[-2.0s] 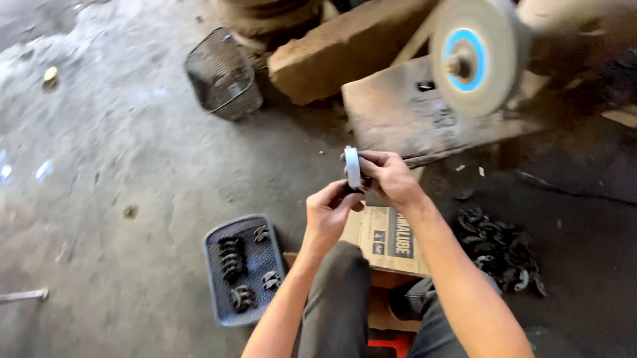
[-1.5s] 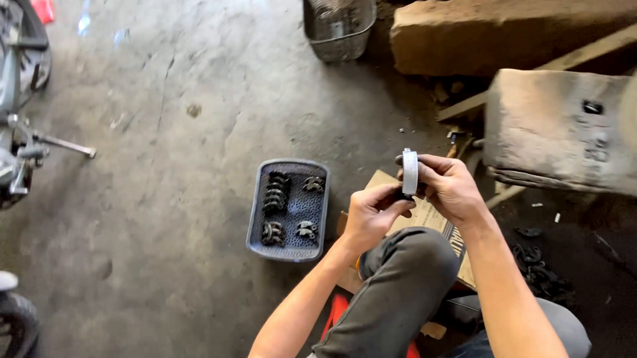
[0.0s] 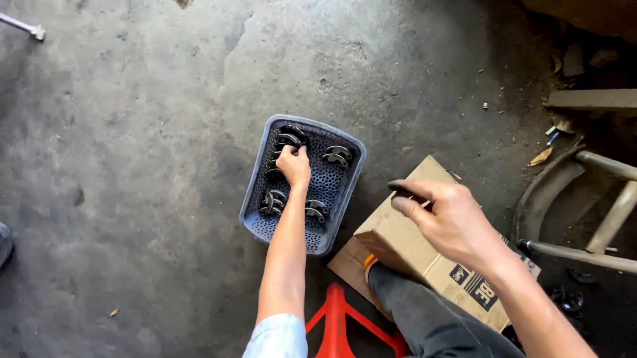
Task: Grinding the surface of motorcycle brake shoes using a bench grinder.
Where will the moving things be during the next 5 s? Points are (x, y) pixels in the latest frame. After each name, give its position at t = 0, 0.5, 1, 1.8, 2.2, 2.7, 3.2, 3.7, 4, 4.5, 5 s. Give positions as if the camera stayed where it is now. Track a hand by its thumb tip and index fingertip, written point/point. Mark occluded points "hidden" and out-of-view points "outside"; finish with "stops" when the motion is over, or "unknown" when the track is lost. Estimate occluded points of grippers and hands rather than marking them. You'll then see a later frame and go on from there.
dark curved brake shoe with holes: hidden hidden hidden (528, 352) outside outside outside outside outside (462, 356) hidden
left hand: (303, 146)/(298, 149) (300, 141)/(292, 150) outside outside outside outside outside outside outside outside outside
right hand: (398, 200)/(391, 186) (440, 203)/(433, 197) outside (523, 357)/outside outside outside outside outside outside outside/(464, 357) outside/(513, 356)

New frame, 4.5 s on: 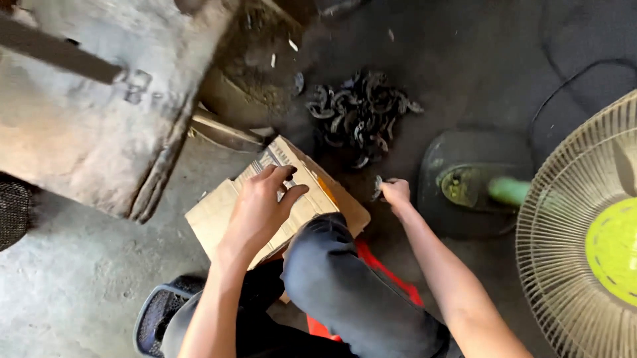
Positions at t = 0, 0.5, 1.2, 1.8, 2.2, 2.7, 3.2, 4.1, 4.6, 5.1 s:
curved metal brake shoe with grooved face: hidden hidden (378, 125) (188, 135) (164, 118) (172, 124) (171, 121) (178, 114) (164, 126) (158, 126)
left hand: (306, 189)/(295, 176) (299, 178)/(289, 165) (294, 175)/(283, 165) (190, 161)/(200, 167) (149, 142)/(158, 139) (154, 125)/(167, 127) (164, 126)/(168, 131) (165, 126)/(173, 120) (166, 134)/(170, 138) (162, 156)/(158, 150)
right hand: (378, 188)/(384, 182) (387, 139)/(387, 135) (376, 126)/(380, 122) (197, 130)/(198, 125) (180, 105)/(189, 107) (172, 89)/(179, 92) (171, 87)/(178, 91) (168, 85)/(172, 88) (161, 95)/(167, 106) (174, 115)/(173, 114)

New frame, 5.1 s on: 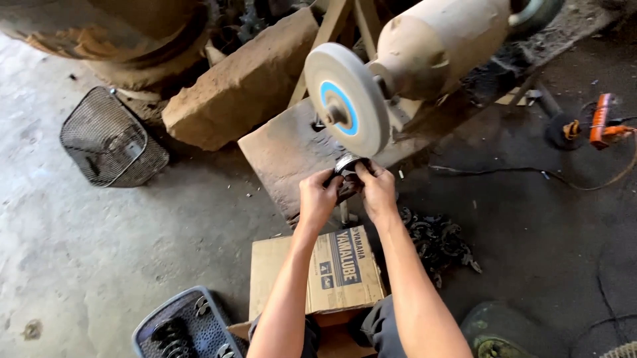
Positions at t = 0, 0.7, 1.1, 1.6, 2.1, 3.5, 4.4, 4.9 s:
curved metal brake shoe with grooved face: (347, 164) (344, 168) (335, 161) (339, 161) (339, 162) (336, 166) stops
left hand: (339, 181)/(340, 176) (334, 171)/(337, 168) (322, 177)/(324, 170) (329, 176)/(331, 173) (330, 174)/(332, 169) (327, 180)/(329, 175) (329, 176)/(329, 177) (322, 178)/(325, 174)
right hand: (359, 163)/(357, 162) (353, 155)/(350, 156) (341, 162)/(340, 158) (346, 159)/(344, 159) (347, 160)/(346, 160) (345, 165)/(344, 165) (342, 159)/(341, 158) (338, 164)/(337, 162)

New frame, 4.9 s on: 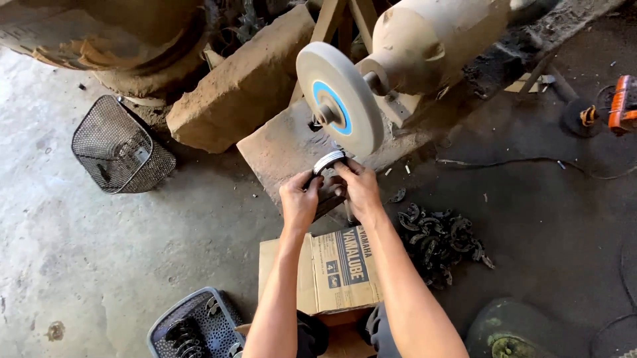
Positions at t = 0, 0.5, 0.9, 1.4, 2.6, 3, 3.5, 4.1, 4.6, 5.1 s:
curved metal brake shoe with grooved face: (329, 161) (332, 161) (332, 161) (344, 163) (360, 170) (345, 163) (362, 165) (369, 163) (349, 165) (355, 165)
left hand: (319, 178)/(321, 174) (326, 173)/(327, 170) (324, 170)/(325, 166) (332, 173)/(328, 171) (353, 170)/(356, 174) (333, 177)/(336, 178) (352, 169)/(357, 175) (363, 165)/(366, 165) (335, 174)/(339, 179) (341, 168)/(345, 176)
right hand: (335, 163)/(334, 161) (342, 160)/(341, 160) (346, 161)/(343, 161) (355, 164)/(357, 163) (375, 155)/(370, 157) (353, 159)/(353, 160) (372, 152)/(374, 155) (383, 143)/(380, 149) (357, 165)/(357, 164) (367, 160)/(362, 159)

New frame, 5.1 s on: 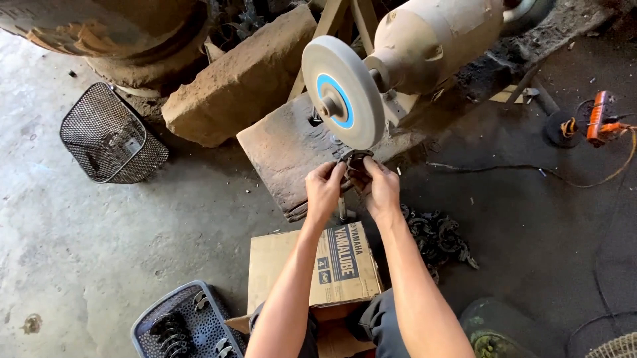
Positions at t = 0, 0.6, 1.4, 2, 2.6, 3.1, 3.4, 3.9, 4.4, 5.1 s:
curved metal brake shoe with grooved face: (355, 162) (352, 161) (348, 160) (345, 160) (280, 224) (260, 241) (285, 207) (346, 160) (340, 153) (328, 153)
left hand: (342, 164)/(346, 172) (344, 166)/(349, 174) (330, 165)/(335, 167) (332, 170)/(334, 171) (290, 246)/(289, 235) (273, 266)/(271, 251) (275, 230)/(282, 228) (334, 171)/(338, 173) (328, 167)/(334, 175) (315, 159)/(319, 163)
right hand: (366, 158)/(362, 157) (365, 152)/(362, 156) (358, 160)/(354, 160) (354, 160)/(353, 159) (285, 215)/(277, 220) (263, 229)/(256, 234) (294, 209)/(290, 201) (354, 158)/(353, 155) (344, 155)/(344, 152) (335, 155)/(336, 155)

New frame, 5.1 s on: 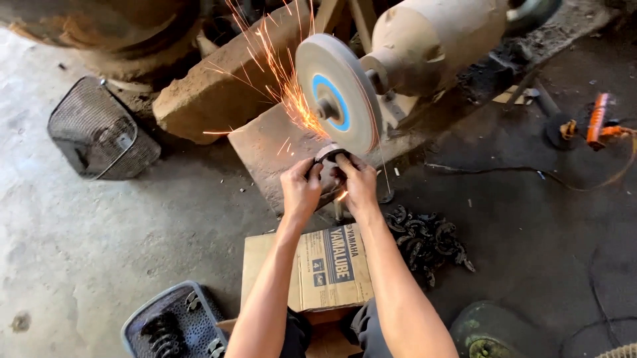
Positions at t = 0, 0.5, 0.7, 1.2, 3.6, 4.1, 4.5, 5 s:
curved metal brake shoe with grooved face: (329, 154) (247, 241) (202, 287) (180, 289) hidden hidden hidden hidden
left hand: (316, 160)/(320, 164) (252, 267)/(252, 253) (221, 312)/(215, 299) (197, 294)/(191, 294) unknown
right hand: (337, 156)/(338, 155) (247, 236)/(242, 235) (202, 281)/(197, 286) (179, 287)/(181, 288) unknown

